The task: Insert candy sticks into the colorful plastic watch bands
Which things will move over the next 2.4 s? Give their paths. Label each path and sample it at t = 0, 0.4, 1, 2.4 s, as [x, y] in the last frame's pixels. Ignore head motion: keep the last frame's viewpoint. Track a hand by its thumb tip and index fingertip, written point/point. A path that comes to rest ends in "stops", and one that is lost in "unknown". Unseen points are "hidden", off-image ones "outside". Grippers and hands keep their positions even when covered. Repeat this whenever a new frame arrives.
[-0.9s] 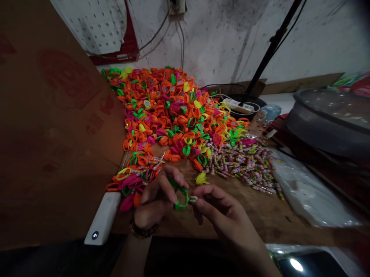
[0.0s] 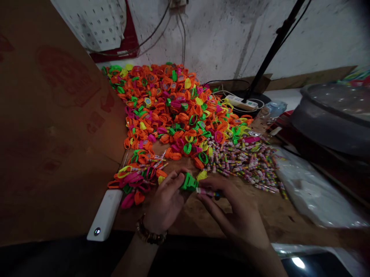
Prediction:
green plastic watch band: [188, 183] [188, 198] hidden hidden
left hand: [185, 174]/[187, 172] [186, 192]/[188, 191] [145, 149]/[143, 151] [195, 179]/[202, 169]
right hand: [201, 195]/[197, 185] [195, 206]/[188, 201] [240, 182]/[235, 175] [206, 183]/[203, 173]

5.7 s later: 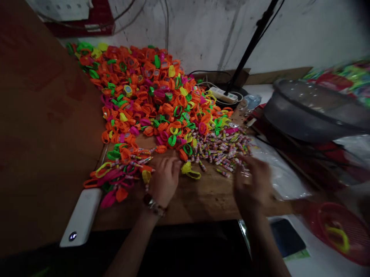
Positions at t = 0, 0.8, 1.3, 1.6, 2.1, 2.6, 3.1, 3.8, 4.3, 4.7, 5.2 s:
yellow plastic watch band: [186, 168] [175, 169] [179, 172] [178, 182] [153, 176] [129, 170] stops
wrapped candy stick: hidden [189, 172] [185, 174] [182, 186] hidden hidden hidden hidden hidden hidden hidden
yellow plastic watch band: [194, 175] [194, 175] [194, 175] [194, 175] [194, 175] [194, 173] [186, 168] [185, 175] [187, 183] hidden hidden
wrapped candy stick: hidden hidden hidden hidden hidden [204, 169] [196, 171] [195, 176] [194, 185] [204, 197] [196, 212]
left hand: [179, 164]/[177, 160] [180, 174]/[180, 162] [175, 177]/[183, 166] [168, 186]/[180, 177] [140, 167]/[141, 156] [191, 178]/[194, 171] [188, 172]/[183, 166] [182, 180]/[173, 176] [181, 203]/[193, 215] [193, 212]/[198, 223] [192, 229]/[189, 241]
right hand: [227, 168]/[227, 159] [192, 175]/[188, 168] [185, 176]/[185, 171] [179, 187]/[177, 187] [194, 166]/[191, 161] [204, 168]/[206, 169] [198, 173]/[195, 169] [198, 175]/[196, 173] [197, 181]/[192, 184] [199, 188]/[195, 193] [190, 201]/[187, 206]

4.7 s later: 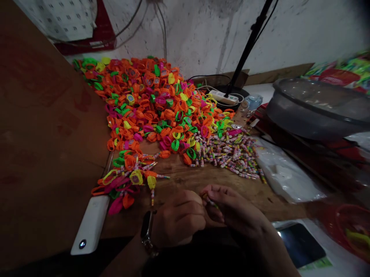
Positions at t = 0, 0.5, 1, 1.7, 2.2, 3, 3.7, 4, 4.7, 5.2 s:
yellow plastic watch band: hidden hidden hidden [186, 190] [187, 189] [181, 202] [146, 185] [134, 179] stops
wrapped candy stick: [211, 203] [205, 219] [195, 219] hidden hidden hidden hidden hidden hidden hidden
orange plastic watch band: [164, 154] [164, 154] [164, 154] [164, 154] [164, 154] [164, 154] [164, 154] [169, 156] [183, 164] [183, 172]
wrapped candy stick: hidden hidden hidden hidden hidden hidden hidden [194, 168] [190, 169] [189, 178]
left hand: [201, 219]/[207, 231] [201, 238]/[199, 251] [189, 221]/[188, 231] [193, 203]/[187, 175] [181, 196]/[189, 181] [174, 209]/[186, 197] [153, 164]/[156, 158] [170, 156]/[170, 156] [184, 171]/[185, 162] [180, 178]/[187, 167]
right hand: [206, 194]/[202, 199] [198, 208]/[195, 213] [188, 208]/[188, 212] [192, 188]/[191, 193] [194, 195]/[193, 185] [184, 206]/[177, 205] [196, 171]/[192, 167] [194, 169]/[193, 169] [191, 171]/[189, 168] [188, 177]/[187, 175]

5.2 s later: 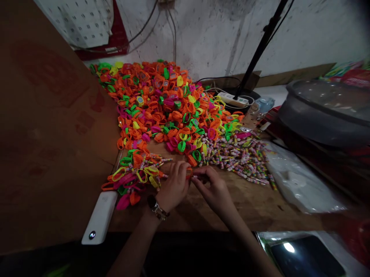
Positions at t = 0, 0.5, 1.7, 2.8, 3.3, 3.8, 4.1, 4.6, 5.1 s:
orange plastic watch band: [189, 172] [188, 182] hidden hidden hidden hidden hidden hidden hidden
orange plastic watch band: [192, 161] [192, 161] [188, 163] [182, 184] hidden hidden hidden hidden hidden
wrapped candy stick: hidden hidden [207, 168] [189, 191] hidden hidden hidden hidden hidden
green plastic watch band: [197, 156] [197, 156] [197, 156] [197, 156] [197, 156] [195, 166] [195, 169] [193, 178] [187, 173]
wrapped candy stick: hidden hidden hidden hidden hidden [206, 165] [200, 173] [196, 182] hidden
left hand: [186, 178]/[193, 168] [185, 187]/[191, 178] [193, 164]/[189, 158] [187, 186]/[189, 180] [189, 162]/[184, 159] [200, 171]/[199, 161] [192, 174]/[199, 163] [187, 183]/[197, 175] [169, 179]/[172, 172]
right hand: [194, 178]/[193, 176] [190, 186]/[185, 186] [206, 170]/[203, 168] [187, 184]/[183, 190] [204, 169]/[198, 165] [208, 168]/[202, 163] [199, 174]/[197, 168] [196, 182]/[189, 177] [209, 173]/[207, 165]

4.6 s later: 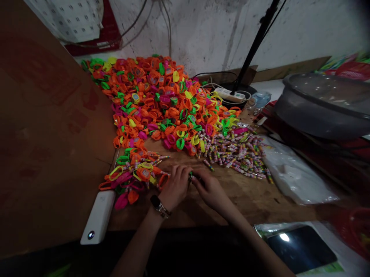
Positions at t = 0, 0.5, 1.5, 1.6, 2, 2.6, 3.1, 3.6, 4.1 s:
green plastic watch band: [190, 175] [181, 171] [162, 160] stops
green plastic watch band: [180, 142] [180, 142] [188, 168] [189, 169] [190, 175] [184, 181] hidden hidden hidden
wrapped candy stick: [208, 165] [206, 163] [195, 169] [195, 171] [195, 175] [189, 182] hidden hidden hidden
pink plastic watch band: hidden hidden [186, 151] [186, 151] [186, 151] [186, 151] [187, 154] [188, 158] [190, 163]
wrapped candy stick: hidden hidden hidden hidden hidden hidden hidden [199, 158] [195, 165]
left hand: [185, 180]/[194, 171] [167, 177]/[170, 170] [188, 173]/[191, 161] [187, 175]/[191, 163] [184, 181]/[194, 170] [179, 184]/[185, 175] [188, 151]/[186, 150] [191, 162]/[188, 150] [187, 167]/[191, 158]
right hand: [193, 179]/[187, 175] [206, 169]/[204, 162] [196, 171]/[189, 167] [196, 173]/[190, 167] [193, 178]/[191, 173] [187, 181]/[183, 181] [200, 159]/[199, 157] [199, 160]/[197, 163] [193, 165]/[192, 162]

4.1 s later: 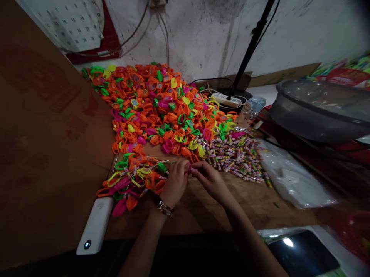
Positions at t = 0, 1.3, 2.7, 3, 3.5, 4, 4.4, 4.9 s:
pink plastic watch band: hidden hidden [166, 148] [166, 148] [166, 148] [174, 155] [183, 162] [188, 171]
wrapped candy stick: hidden hidden hidden hidden hidden hidden [199, 165] [199, 174]
left hand: [186, 172]/[190, 163] [187, 153]/[190, 152] [188, 177]/[189, 167] [185, 183]/[188, 174] [162, 176]/[162, 168] unknown
right hand: [192, 170]/[190, 167] [210, 167]/[207, 167] [194, 175]/[194, 174] [191, 180]/[186, 179] [206, 173]/[201, 167] [213, 170]/[208, 169] [202, 166]/[199, 165] [196, 175]/[196, 172]

